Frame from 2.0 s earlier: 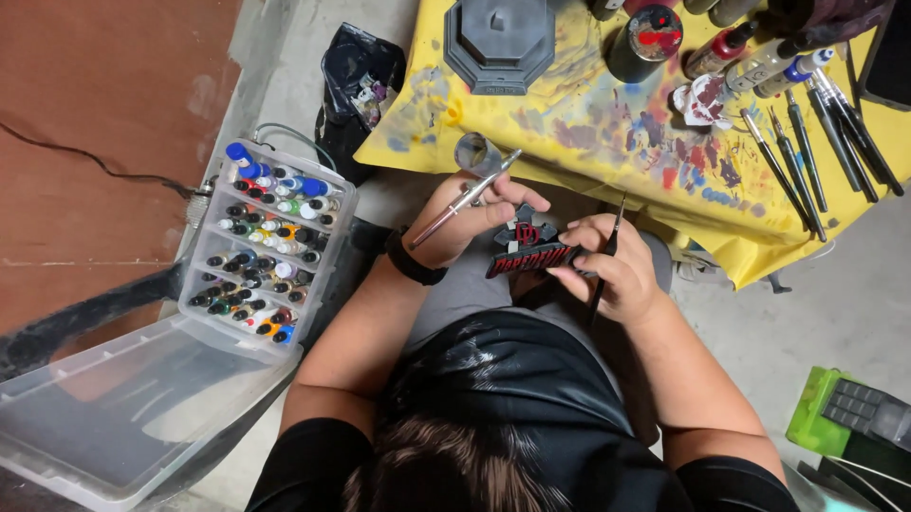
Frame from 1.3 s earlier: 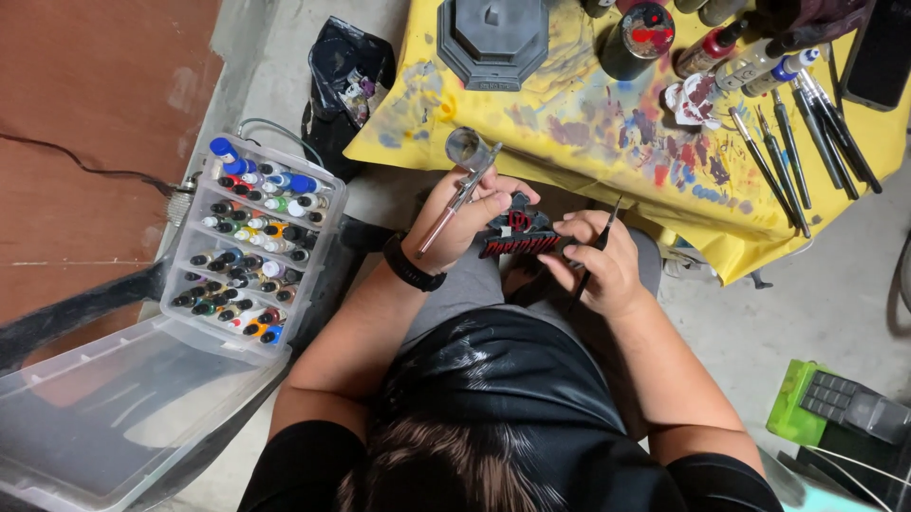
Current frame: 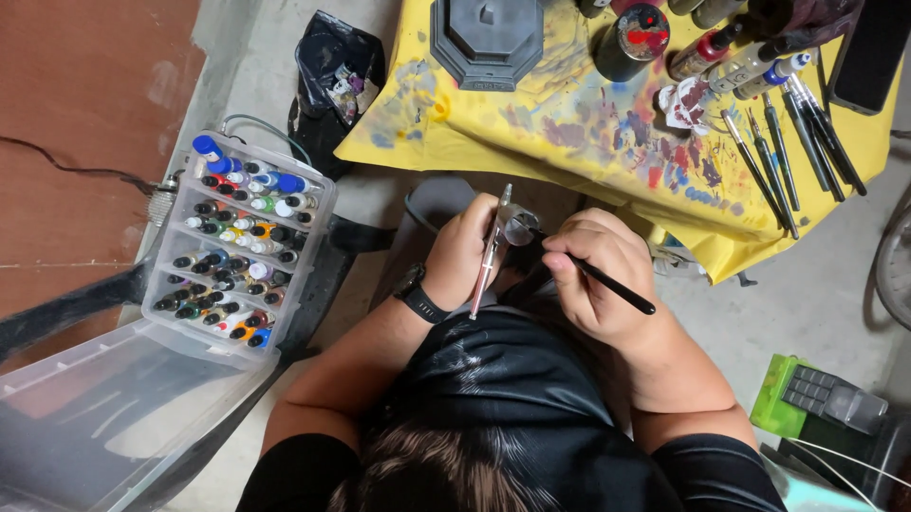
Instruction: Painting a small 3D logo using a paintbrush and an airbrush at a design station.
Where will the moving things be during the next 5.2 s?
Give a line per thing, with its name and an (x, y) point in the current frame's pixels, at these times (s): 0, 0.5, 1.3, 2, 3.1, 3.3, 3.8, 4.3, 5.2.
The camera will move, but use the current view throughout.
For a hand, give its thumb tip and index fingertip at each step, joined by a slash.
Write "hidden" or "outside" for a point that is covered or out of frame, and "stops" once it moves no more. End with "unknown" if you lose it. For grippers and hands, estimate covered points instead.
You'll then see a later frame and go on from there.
silver airbrush: (495, 239) (494, 238) (485, 222) (495, 228) (457, 213) (456, 211) (458, 213) stops
long black paintbrush: (592, 272) (641, 269) (643, 279) (593, 272) (643, 274) (639, 264) (637, 265) (622, 280) (617, 285)
left hand: (497, 237)/(502, 218) (500, 230)/(499, 214) (503, 216)/(488, 203) (509, 221)/(495, 213) (514, 216)/(490, 207) (511, 216)/(490, 208) (514, 217)/(491, 210) stops
right hand: (553, 253)/(549, 243) (599, 250)/(590, 242) (607, 262)/(610, 251) (563, 247)/(559, 235) (610, 262)/(612, 255) (607, 253)/(610, 250) (599, 253)/(602, 249) (578, 260)/(580, 254) (573, 264)/(574, 256)

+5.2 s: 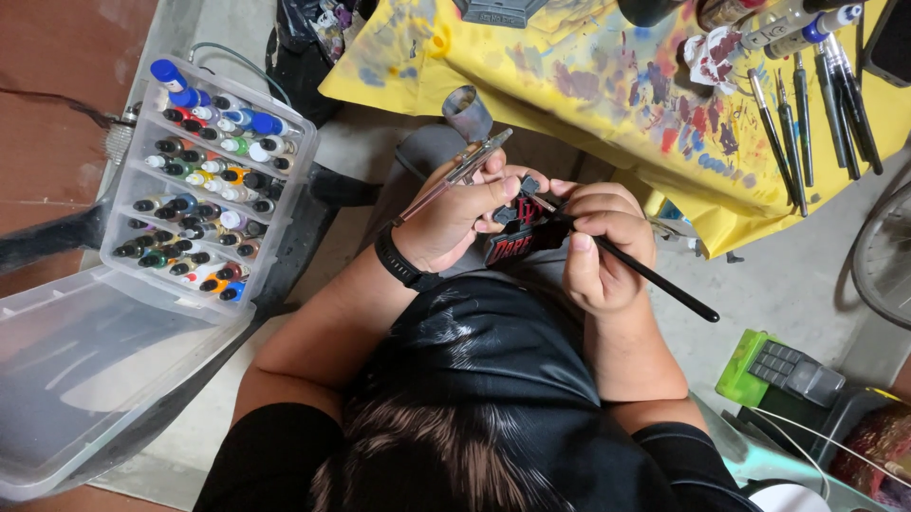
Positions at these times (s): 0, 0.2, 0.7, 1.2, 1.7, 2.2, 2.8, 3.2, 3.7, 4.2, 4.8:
long black paintbrush: (623, 257) (625, 255) (627, 255) (628, 255) (645, 255) (606, 269) (607, 268) (612, 269) (610, 269) (610, 269) (629, 270)
right hand: (579, 232)/(579, 224) (582, 230)/(582, 222) (583, 229)/(583, 221) (584, 230)/(584, 222) (593, 240)/(591, 233) (562, 254)/(560, 246) (563, 252)/(560, 243) (566, 253)/(562, 243) (565, 253)/(562, 244) (566, 254)/(563, 244) (582, 254)/(579, 245)

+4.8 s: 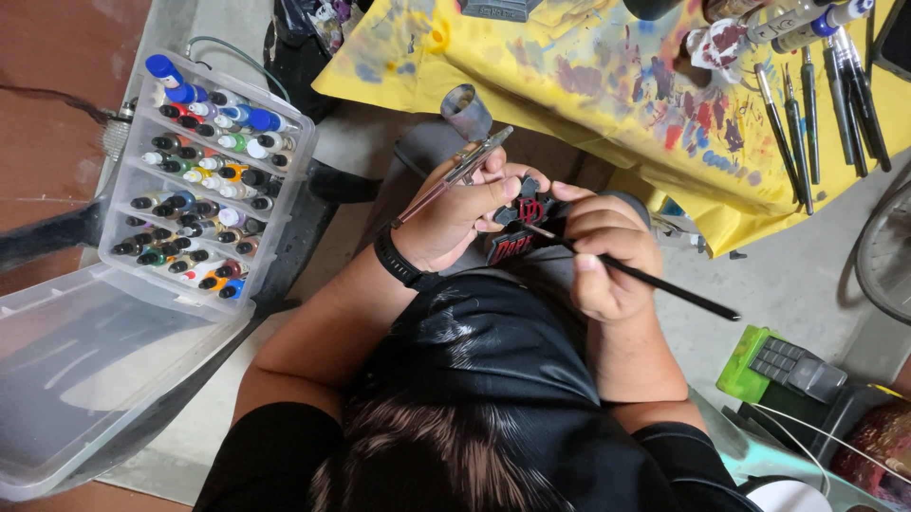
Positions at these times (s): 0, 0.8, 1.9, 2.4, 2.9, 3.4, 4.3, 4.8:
silver airbrush: (460, 168) (455, 165) (455, 167) (454, 167) (455, 168) (488, 214) (494, 211) (450, 152)
long black paintbrush: (631, 272) (650, 261) (664, 263) (657, 262) (660, 264) (718, 274) (609, 243) (700, 259)
gray and red Daredevil 3D logo: (527, 222) (523, 222) (523, 224) (522, 224) (523, 226) hidden hidden (513, 208)
left hand: (518, 181)/(495, 168) (513, 180)/(489, 165) (515, 182)/(489, 168) (514, 184)/(489, 169) (514, 185)/(490, 170) (520, 188)/(513, 177) (502, 202)/(501, 184) (492, 176)/(498, 180)
right hand: (583, 255)/(581, 246) (605, 240)/(604, 233) (616, 244)/(616, 235) (610, 241)/(610, 236) (613, 244)/(613, 237) (628, 246)/(639, 226) (550, 214)/(556, 195) (670, 252)/(673, 232)

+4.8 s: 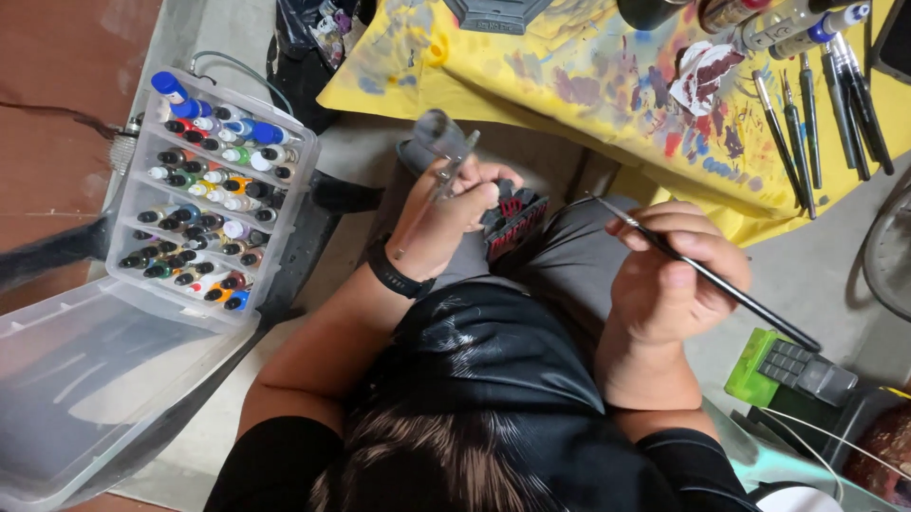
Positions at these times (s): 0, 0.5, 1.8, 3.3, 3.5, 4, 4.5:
silver airbrush: (450, 165) (435, 178) (439, 187) stops
long black paintbrush: (700, 270) (643, 282) (625, 309) (606, 302) (610, 303) (634, 303) (630, 305)
gray and red Daredevil 3D logo: (514, 219) (517, 222) (523, 231) stops
left hand: (492, 188)/(498, 192) (493, 184)/(470, 175) (501, 194)/(476, 183) stops
right hand: (670, 263)/(673, 243) (592, 258)/(601, 250) (570, 280)/(574, 272) (555, 274)/(557, 266) (559, 274)/(560, 266) (582, 270)/(587, 262) (580, 265)/(585, 258)

